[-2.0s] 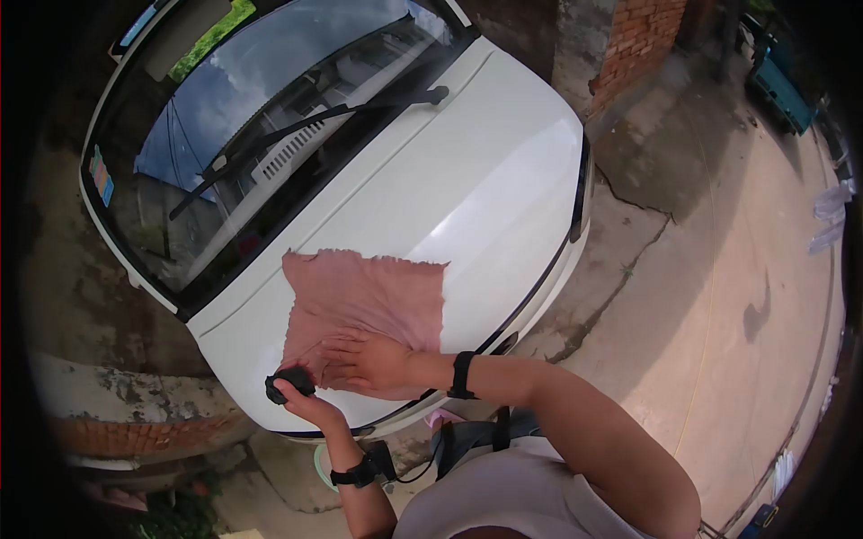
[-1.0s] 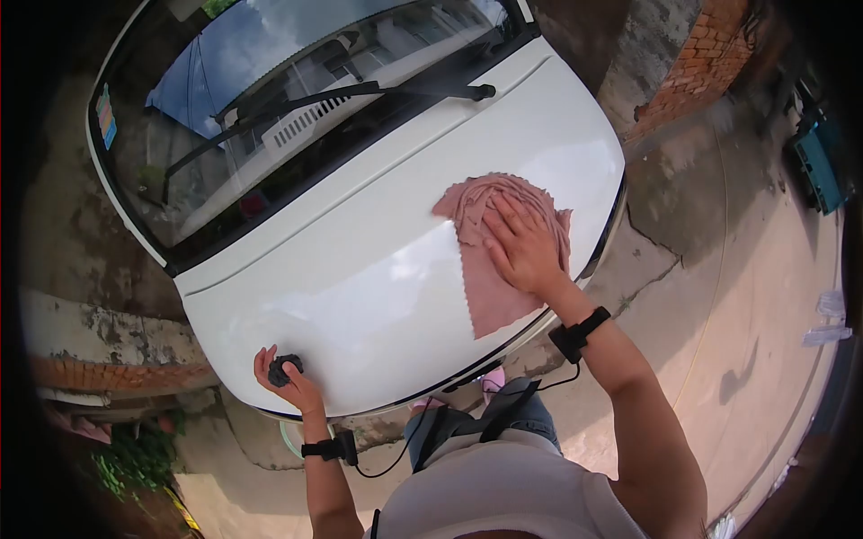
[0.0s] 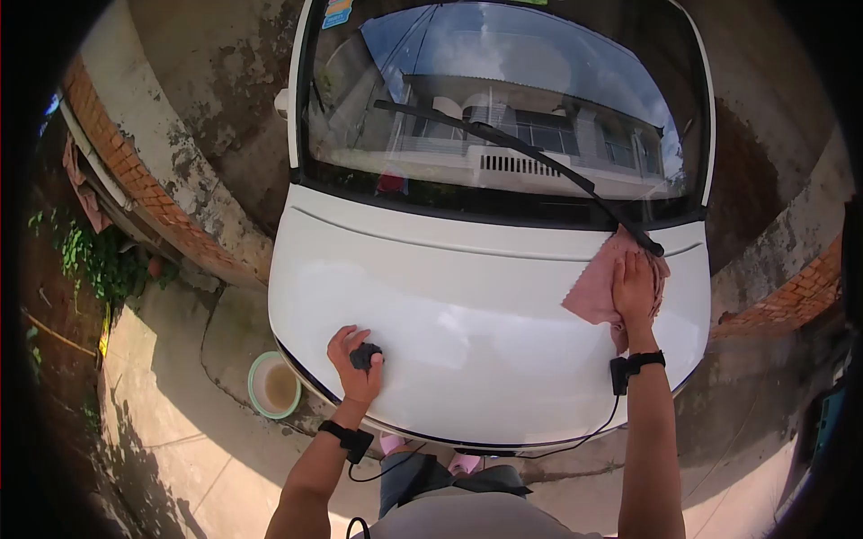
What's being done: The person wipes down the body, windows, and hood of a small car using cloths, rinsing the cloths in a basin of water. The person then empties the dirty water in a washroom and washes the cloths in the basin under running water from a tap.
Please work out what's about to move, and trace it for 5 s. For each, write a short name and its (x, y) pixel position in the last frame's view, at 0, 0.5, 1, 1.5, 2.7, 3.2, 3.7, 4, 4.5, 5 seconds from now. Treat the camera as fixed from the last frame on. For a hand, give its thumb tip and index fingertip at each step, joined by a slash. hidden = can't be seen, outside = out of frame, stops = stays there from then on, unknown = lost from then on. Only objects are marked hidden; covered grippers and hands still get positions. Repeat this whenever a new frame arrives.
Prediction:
pink cloth: (614, 280) (477, 252) (330, 197) (287, 300) (223, 478) (254, 494) (230, 475) (186, 455) (122, 363) (98, 289)
small dark cloth: (365, 356) (356, 365) (232, 394) (212, 391) (213, 485) (233, 499) (212, 480) (167, 438) (117, 371) (91, 296)
green-rimmed plastic basin: (275, 384) (275, 384) (275, 384) (275, 384) (275, 384) (269, 384) (240, 377) (193, 365) (129, 305) (119, 259)
left hand: (379, 349)/(347, 327) (367, 361)/(361, 341) (233, 388)/(239, 377) (211, 383)/(214, 374) (211, 477)/(221, 476) (232, 491)/(245, 503) (216, 475)/(228, 478) (176, 458)/(186, 465) (115, 365)/(122, 368) (90, 292)/(95, 293)
right hand: (618, 257)/(628, 248) (419, 240)/(437, 213) (298, 204)/(303, 183) (280, 353)/(276, 338) (298, 409)/(305, 411) (302, 391)/(309, 394) (278, 385)/(282, 382) (232, 366)/(239, 365) (156, 309)/(157, 306) (135, 261)/(139, 261)

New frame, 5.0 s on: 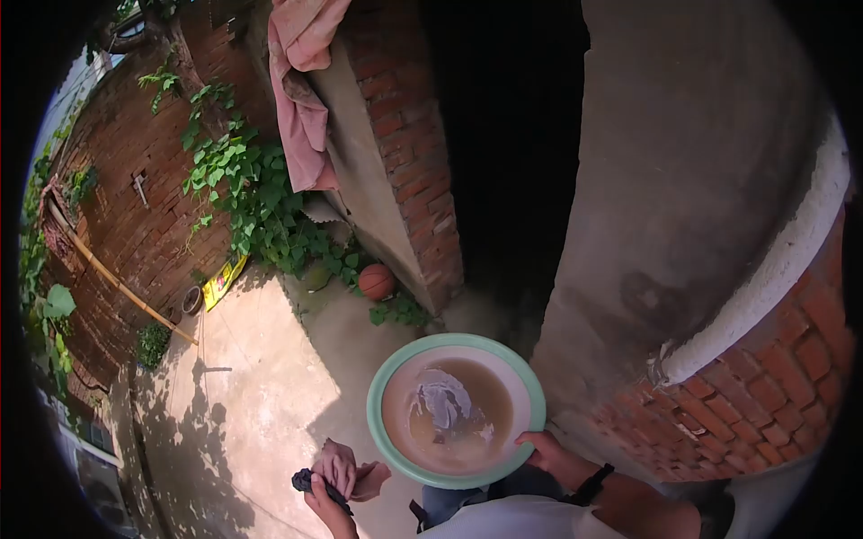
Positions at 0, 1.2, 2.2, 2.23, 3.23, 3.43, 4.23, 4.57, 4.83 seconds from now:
pink cloth: (347, 472) (495, 134) (512, 77) (512, 78) (510, 71) (510, 66) (520, 68) (537, 61) (550, 62)
small dark cloth: (314, 485) (476, 125) (501, 73) (501, 73) (503, 66) (505, 59) (513, 63) (531, 57) (544, 58)
green-rimmed plastic basin: (456, 411) (547, 171) (571, 111) (571, 109) (581, 115) (591, 121) (601, 121) stops
left hand: (310, 472)/(324, 467) (480, 122)/(484, 130) (503, 70)/(502, 74) (502, 70)/(502, 74) (504, 64)/(503, 69) (506, 57)/(502, 62) (513, 59)/(512, 64) (532, 55)/(534, 58) (545, 56)/(546, 59)
right hand: (517, 437)/(513, 427) (570, 212)/(574, 216) (585, 136)/(589, 138) (586, 134)/(589, 136) (592, 129)/(593, 135) (615, 134)/(615, 136) (593, 103)/(593, 107) (590, 105)/(590, 108) (600, 107)/(600, 110)

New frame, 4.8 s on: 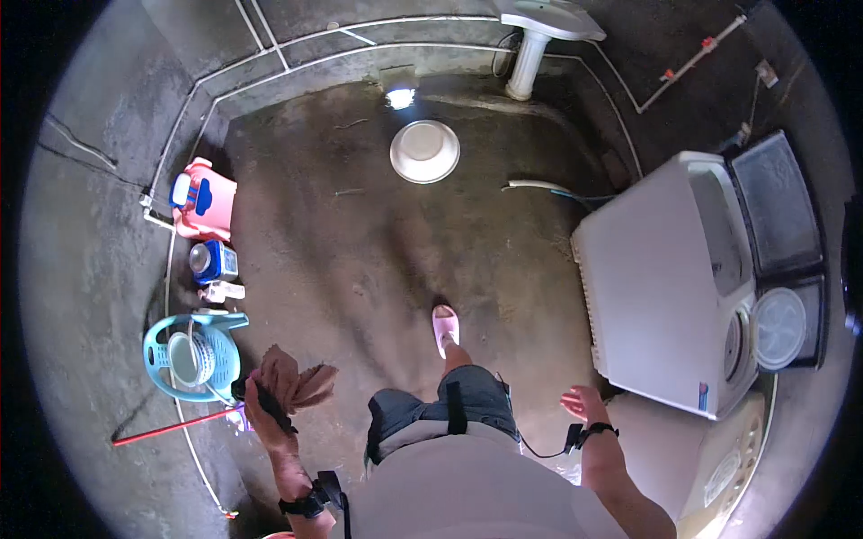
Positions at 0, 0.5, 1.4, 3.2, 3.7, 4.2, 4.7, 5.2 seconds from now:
pink cloth: (291, 380) (284, 292) (347, 191) (409, 266) (306, 331) (274, 457) outside outside
small dark cloth: (262, 399) (251, 305) (322, 180) (392, 277) (305, 359) (287, 485) outside outside
green-rimmed plastic basin: (425, 151) (425, 151) (425, 151) (424, 132) (349, 108) (249, 245) (226, 442) outside
left hand: (246, 377)/(258, 364) (241, 282)/(251, 280) (318, 173)/(321, 191) (362, 253)/(369, 262) (295, 357)/(309, 353) (277, 487)/(282, 476) outside outside
right hand: (572, 382)/(570, 384) (521, 187)/(519, 193) (463, 169)/(464, 172) (449, 133)/(448, 134) (342, 94)/(342, 86) (231, 247)/(227, 241) (216, 430)/(219, 437) (228, 525)/(230, 527)

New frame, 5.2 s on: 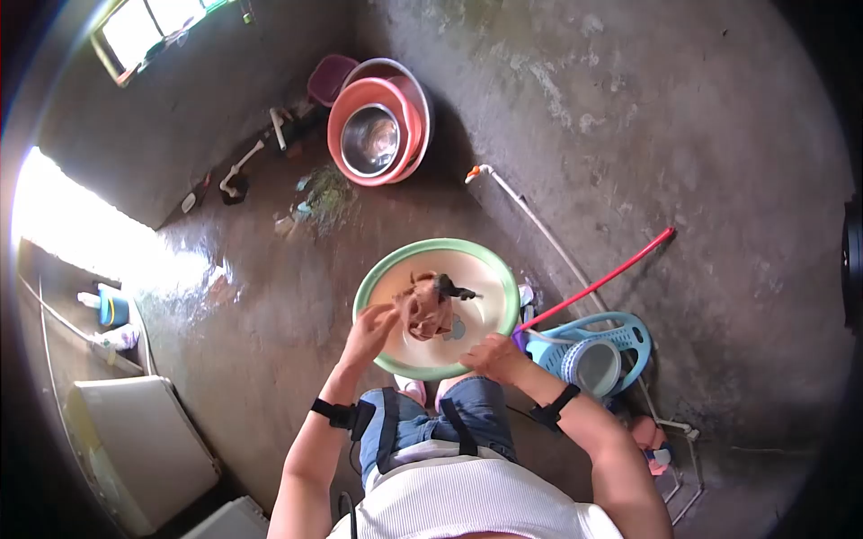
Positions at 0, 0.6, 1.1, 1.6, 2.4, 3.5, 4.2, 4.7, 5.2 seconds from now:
pink cloth: (423, 307) (410, 213) (417, 210) (444, 198) (444, 203) (455, 228) stops
small dark cloth: (454, 290) (429, 195) (434, 203) (461, 195) hidden (470, 226) (466, 221) stops
green-rimmed plastic basin: (436, 309) (420, 236) (426, 235) (450, 224) stops
left hand: (394, 314)/(385, 301) (383, 247)/(382, 257) (404, 226)/(400, 234) (424, 212)/(421, 217) (460, 198)/(462, 204) (443, 214)/(443, 205) (463, 214)/(459, 212) (456, 202)/(460, 207) (459, 204)/(461, 209)
right hand: (474, 358)/(470, 356) (485, 233)/(480, 228) (474, 173)/(486, 172) (479, 179)/(476, 170) (462, 204)/(458, 203) (466, 226)/(474, 225) (467, 213)/(459, 217) (480, 187)/(483, 181) (476, 188)/(478, 179)

